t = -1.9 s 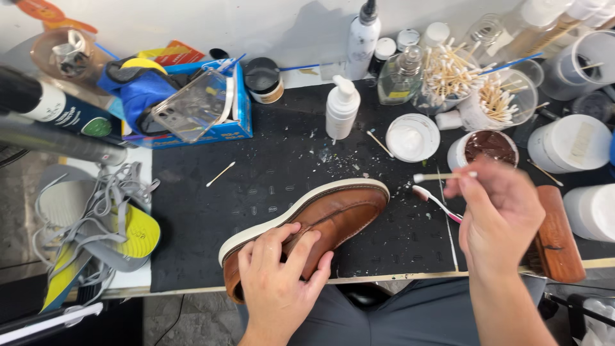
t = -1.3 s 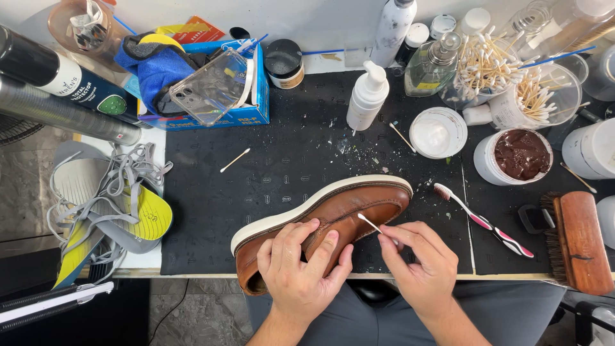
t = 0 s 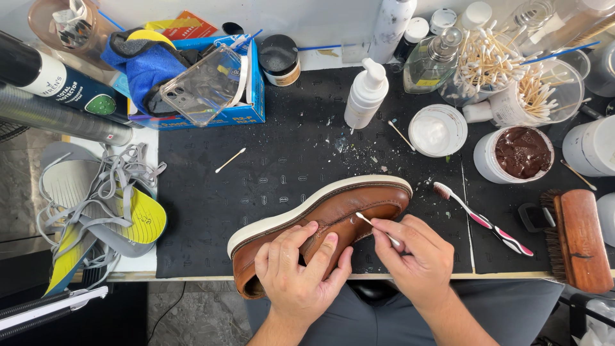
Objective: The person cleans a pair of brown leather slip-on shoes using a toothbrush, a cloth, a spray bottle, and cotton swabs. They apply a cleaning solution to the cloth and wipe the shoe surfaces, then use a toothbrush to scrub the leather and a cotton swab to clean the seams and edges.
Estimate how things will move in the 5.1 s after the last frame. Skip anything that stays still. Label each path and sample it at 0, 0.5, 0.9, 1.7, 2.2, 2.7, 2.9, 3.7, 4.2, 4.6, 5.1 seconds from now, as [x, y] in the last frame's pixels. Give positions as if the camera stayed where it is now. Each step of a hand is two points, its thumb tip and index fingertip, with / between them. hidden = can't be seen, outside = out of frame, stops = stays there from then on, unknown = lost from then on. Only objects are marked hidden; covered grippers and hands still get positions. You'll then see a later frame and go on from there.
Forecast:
brown leather slip-on shoe: [322, 227] [323, 228] [322, 227] [326, 231] [328, 238] [325, 231] stops
wooden cotton swab: [377, 228] [379, 230] [372, 234] [382, 225] [386, 222] [383, 215] [379, 214] [377, 214] [374, 219] [373, 218] [391, 213]
left hand: [348, 250]/[333, 237] [348, 250]/[333, 236] [348, 249]/[333, 235] [343, 257]/[336, 238] [362, 246]/[346, 207] [359, 230]/[351, 208] [359, 228]/[351, 210] [358, 225]/[350, 213] [356, 225]/[349, 213] [357, 225]/[348, 215] [359, 232]/[349, 210]
right hand: [375, 233]/[378, 222] [376, 233]/[377, 223] [377, 230]/[375, 224] [382, 227]/[383, 219] [387, 225]/[385, 220] [378, 218]/[380, 209] [374, 218]/[375, 210] [373, 218]/[374, 211] [372, 221]/[373, 215] [371, 220]/[374, 214] [388, 214]/[389, 210]

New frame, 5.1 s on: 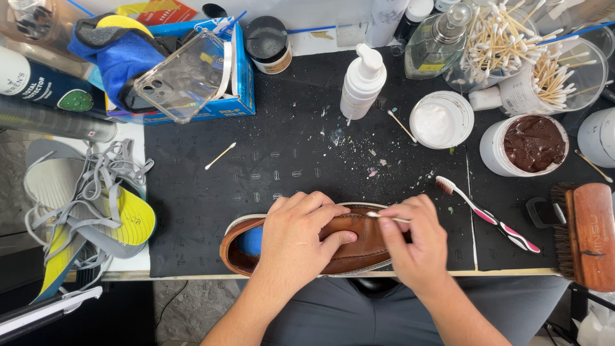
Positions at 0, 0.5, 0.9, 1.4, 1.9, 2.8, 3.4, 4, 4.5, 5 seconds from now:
brown leather slip-on shoe: [317, 240] [299, 232] [301, 231] [310, 225] [315, 232] [316, 245] [326, 230] [322, 219] [323, 218] [314, 215]
wooden cotton swab: [388, 217] [424, 212] [408, 210] hidden hidden hidden hidden hidden [416, 212] [416, 212]
left hand: [354, 238]/[344, 216] [338, 248]/[342, 231] [321, 268]/[299, 205] [315, 238]/[317, 191] [298, 231]/[310, 197] [249, 276]/[241, 225] [266, 258]/[245, 205] [264, 251]/[241, 202] [260, 242]/[243, 196] [264, 252]/[229, 213]
right hand: [385, 218]/[386, 215] [427, 229]/[424, 217] [408, 229]/[408, 211] [355, 237]/[361, 207] [344, 242]/[343, 216] [395, 240]/[403, 192] [399, 237]/[422, 184] [374, 238]/[376, 209] [380, 240]/[385, 213] [483, 232]/[498, 213]

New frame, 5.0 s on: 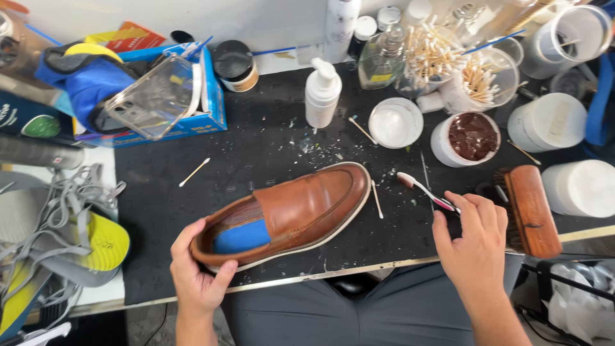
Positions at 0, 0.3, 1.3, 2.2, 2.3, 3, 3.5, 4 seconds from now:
brown leather slip-on shoe: [283, 215] [289, 219] [292, 219] [182, 199] [184, 198] [284, 222] stops
pink and white toothbrush: [440, 201] [466, 205] [500, 164] [497, 160] [506, 161] [360, 207] [333, 222] [322, 222]
left hand: [236, 256]/[199, 220] [248, 273]/[212, 238] [280, 272]/[251, 239] [164, 218]/[134, 213] [160, 203]/[163, 210] [269, 231]/[265, 219] [270, 235]/[276, 224] [270, 234]/[278, 224]
right hand: [436, 215]/[445, 196] [467, 214]/[479, 204] [507, 184]/[511, 181] [506, 180]/[511, 178] [505, 183]/[512, 177] [361, 232]/[356, 210] [342, 234]/[335, 216] [338, 236]/[329, 214]

